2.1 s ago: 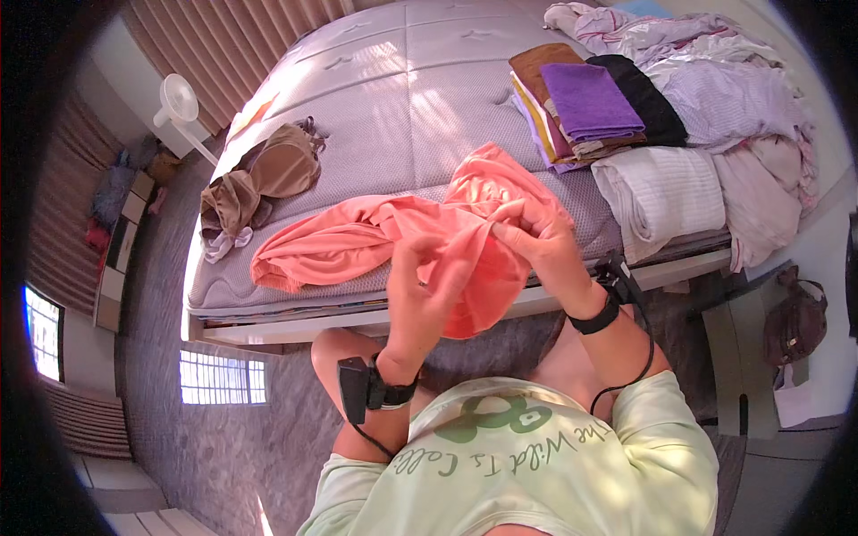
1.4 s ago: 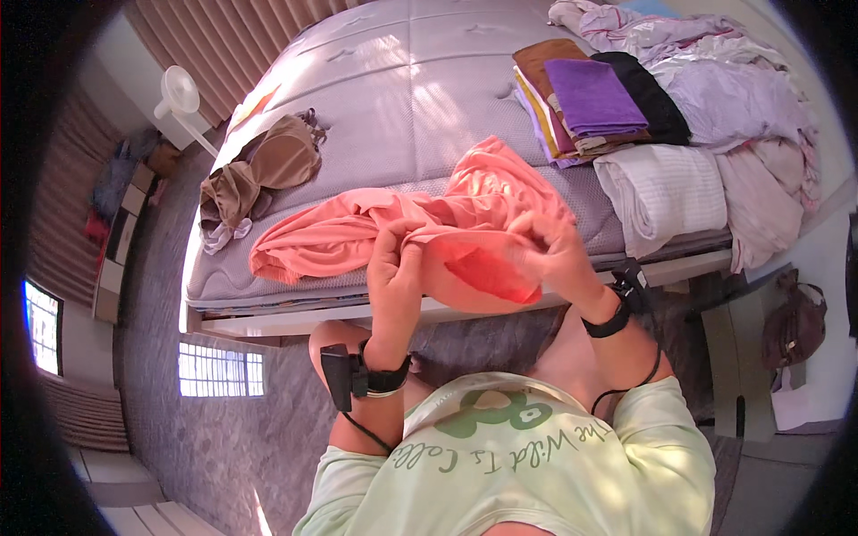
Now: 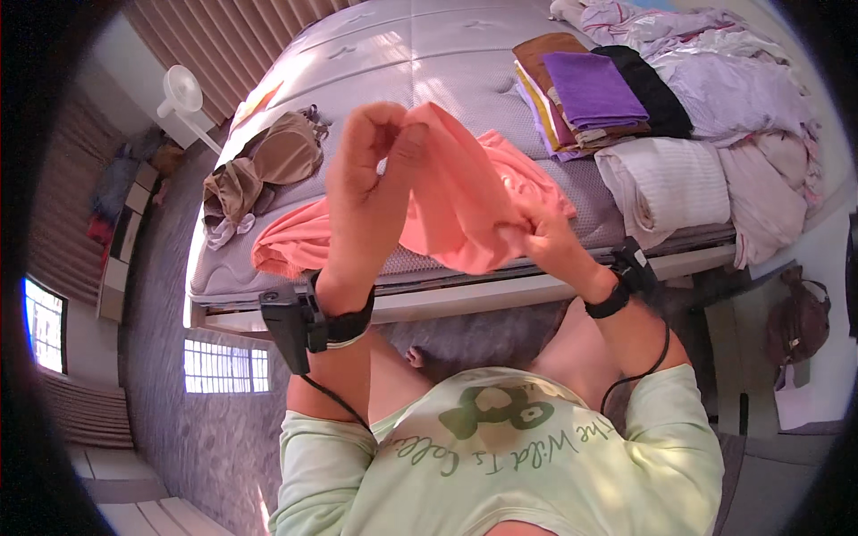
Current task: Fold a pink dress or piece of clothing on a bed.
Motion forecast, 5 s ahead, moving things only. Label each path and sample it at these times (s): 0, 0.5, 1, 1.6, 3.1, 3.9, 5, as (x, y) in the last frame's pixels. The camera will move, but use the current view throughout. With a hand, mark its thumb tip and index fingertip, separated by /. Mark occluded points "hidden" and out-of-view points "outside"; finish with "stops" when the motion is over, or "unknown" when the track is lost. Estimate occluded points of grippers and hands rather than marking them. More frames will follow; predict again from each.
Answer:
coral pink pants: (442, 214) (375, 225) (466, 193) (474, 225) (455, 244) (434, 168) (329, 63)
left hand: (414, 139)/(404, 126) (511, 252)/(517, 233) (295, 262)/(293, 240) (337, 281)/(325, 259) (318, 291)/(318, 283) (224, 274)/(228, 265) (199, 191)/(201, 179)
right hand: (496, 237)/(494, 222) (507, 245)/(496, 226) (705, 98)/(693, 88) (707, 118)/(694, 106) (512, 215)/(512, 210) (676, 95)/(661, 86) outside

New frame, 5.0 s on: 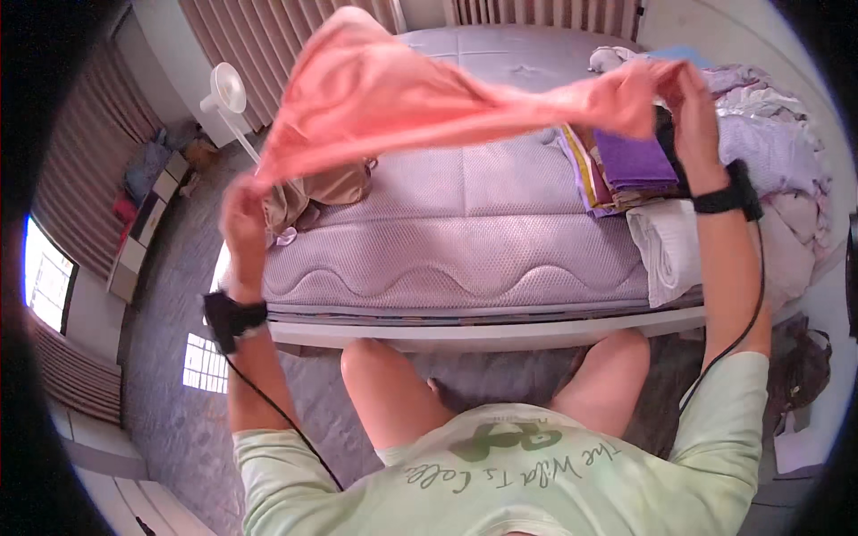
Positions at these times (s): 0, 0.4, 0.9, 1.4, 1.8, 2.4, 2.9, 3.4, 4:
coral pink pants: (409, 100) (474, 237) (459, 243) (444, 230) (450, 225) (475, 229) (485, 225) (433, 271) (426, 283)
left hand: (251, 196)/(256, 185) (384, 352)/(387, 342) (414, 327)/(413, 314) (361, 253)/(343, 250) (364, 245)/(355, 245) (429, 276)/(436, 265) (452, 301)/(444, 268) (316, 345)/(310, 310) (278, 348)/(275, 315)
right hand: (676, 70)/(658, 68) (724, 168)/(712, 162) (536, 145)/(535, 131) (456, 279)/(452, 275) (451, 298)/(450, 291) (462, 275)/(457, 270) (461, 280)/(457, 272) (508, 288)/(500, 270) (562, 264)/(557, 259)

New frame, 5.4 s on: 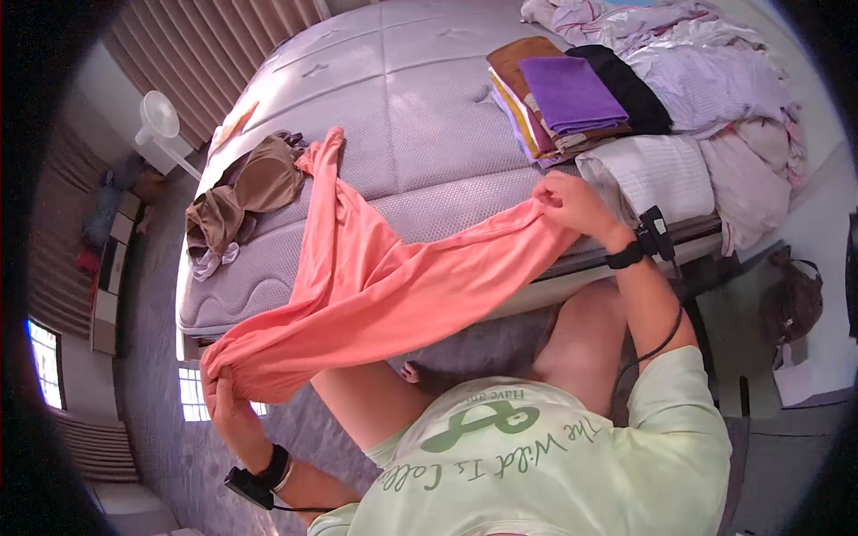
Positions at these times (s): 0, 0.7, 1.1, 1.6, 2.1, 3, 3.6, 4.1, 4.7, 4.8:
coral pink pants: (382, 281) (357, 313) (338, 298) (342, 301) (340, 310) (313, 289) (360, 266) (401, 295) stops
left hand: (217, 374)/(215, 350) (268, 460)/(265, 440) (293, 485)/(285, 476) (278, 475)/(270, 467) (270, 474)/(259, 465) (219, 443)/(209, 434) (228, 413)/(220, 406) (265, 405)/(261, 400) stops
right hand: (538, 206)/(535, 197) (443, 137)/(439, 132) (335, 163)/(334, 161) (336, 179)/(336, 177) (334, 179)/(331, 175) (396, 107)/(394, 101) (489, 46)/(512, 48) (462, 152)/(463, 141) (467, 142)/(471, 138) (469, 134)/(470, 131)

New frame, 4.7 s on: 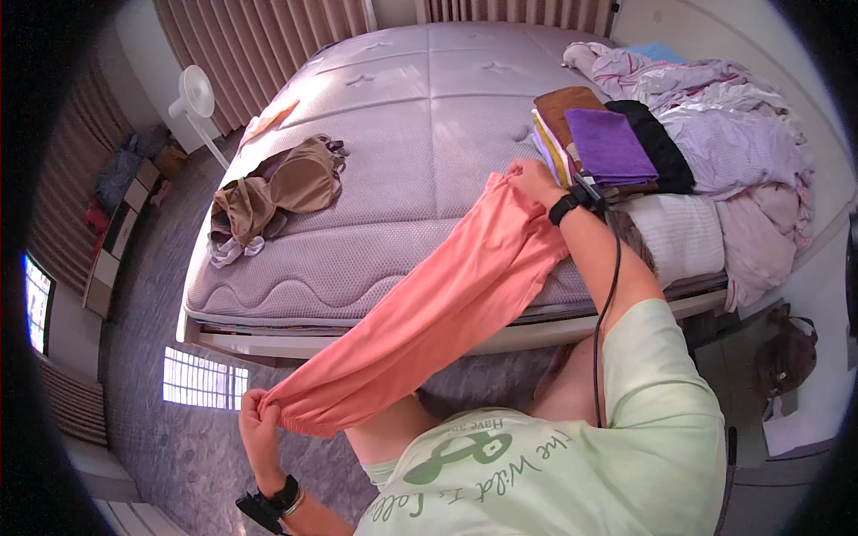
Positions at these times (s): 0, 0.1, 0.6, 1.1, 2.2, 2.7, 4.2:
coral pink pants: (432, 315) (432, 314) (439, 314) (436, 311) (436, 309) (406, 236) (548, 233)
left hand: (268, 406)/(266, 400) (269, 407)/(266, 400) (271, 407)/(267, 400) (271, 411)/(266, 403) (263, 413)/(259, 404) (208, 391)/(205, 385) (239, 291)/(242, 286)
right hand: (503, 179)/(507, 175) (508, 172)/(509, 170) (523, 202)/(524, 198) (520, 178)/(518, 173) (512, 174)/(511, 176) (586, 50)/(575, 43) (729, 72)/(716, 57)

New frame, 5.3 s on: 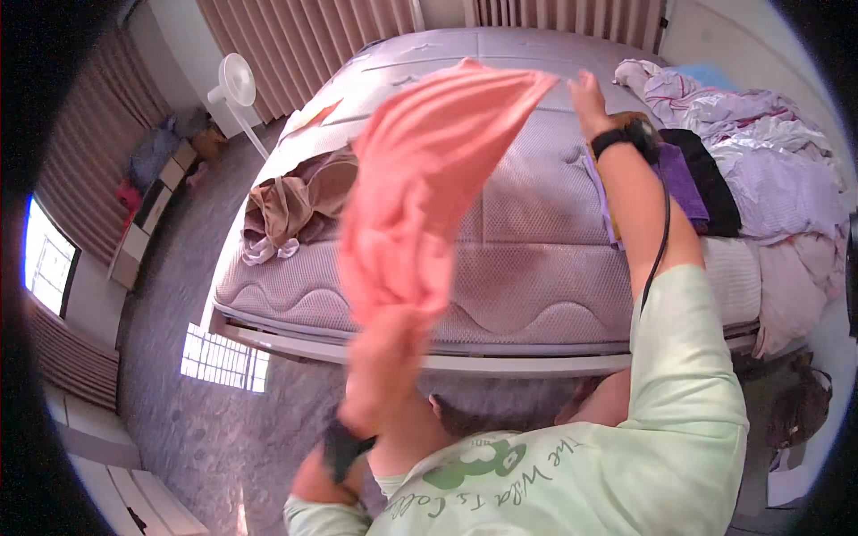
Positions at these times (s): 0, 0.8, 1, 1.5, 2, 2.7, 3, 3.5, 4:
coral pink pants: (413, 181) (448, 229) (450, 232) (459, 225) (503, 252) (500, 290) (496, 277) stops
left hand: (415, 333)/(410, 320) (414, 302)/(406, 304) (410, 295)/(412, 294) (407, 279)/(422, 276) (477, 338)/(465, 334) (487, 422)/(487, 410) (486, 426)/(486, 418) (496, 422)/(494, 406) (493, 421)/(489, 414)
right hand: (567, 86)/(572, 74) (479, 333)/(483, 306) (470, 322)/(483, 283) (489, 294)/(485, 265) (558, 322)/(559, 291) (500, 232)/(496, 227) (470, 169)/(470, 159) (452, 156)/(462, 153) (456, 152)/(461, 152)

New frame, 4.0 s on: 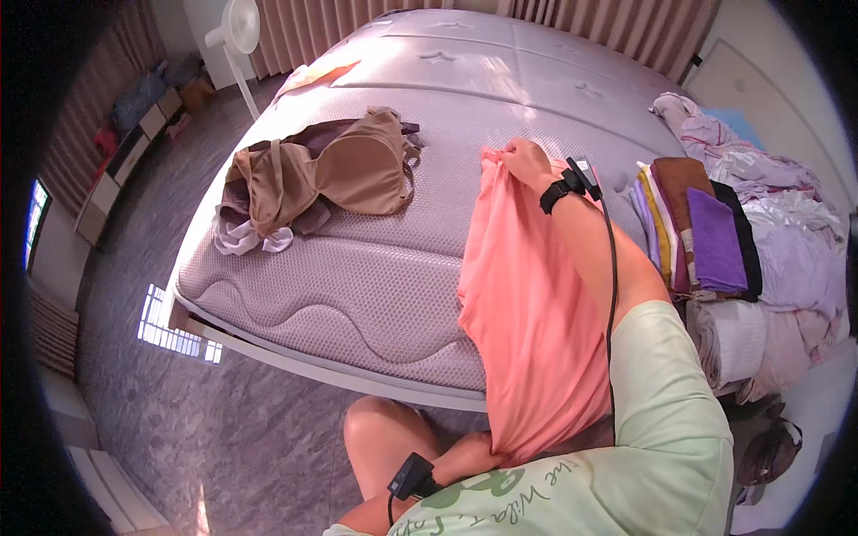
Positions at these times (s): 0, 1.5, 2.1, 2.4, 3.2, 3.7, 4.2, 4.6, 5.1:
coral pink pants: (530, 306) (513, 314) (509, 307) (524, 286) (560, 296) (613, 286) (579, 344) (598, 320) (585, 306)
left hand: (507, 461)/(498, 449) (504, 447)/(503, 428) (486, 475)/(488, 445) (494, 468)/(498, 442) (505, 391)/(503, 368) (524, 315)/(525, 284) (510, 473)/(514, 467) (495, 366)/(501, 343) (501, 372)/(502, 350)
right hand: (499, 152)/(502, 153) (438, 222)/(435, 214) (536, 174)/(553, 152) (550, 116)/(551, 118) (602, 383)/(593, 367) (642, 322)/(653, 297) (610, 428)/(604, 422) (627, 379)/(615, 367) (629, 357)/(619, 347)

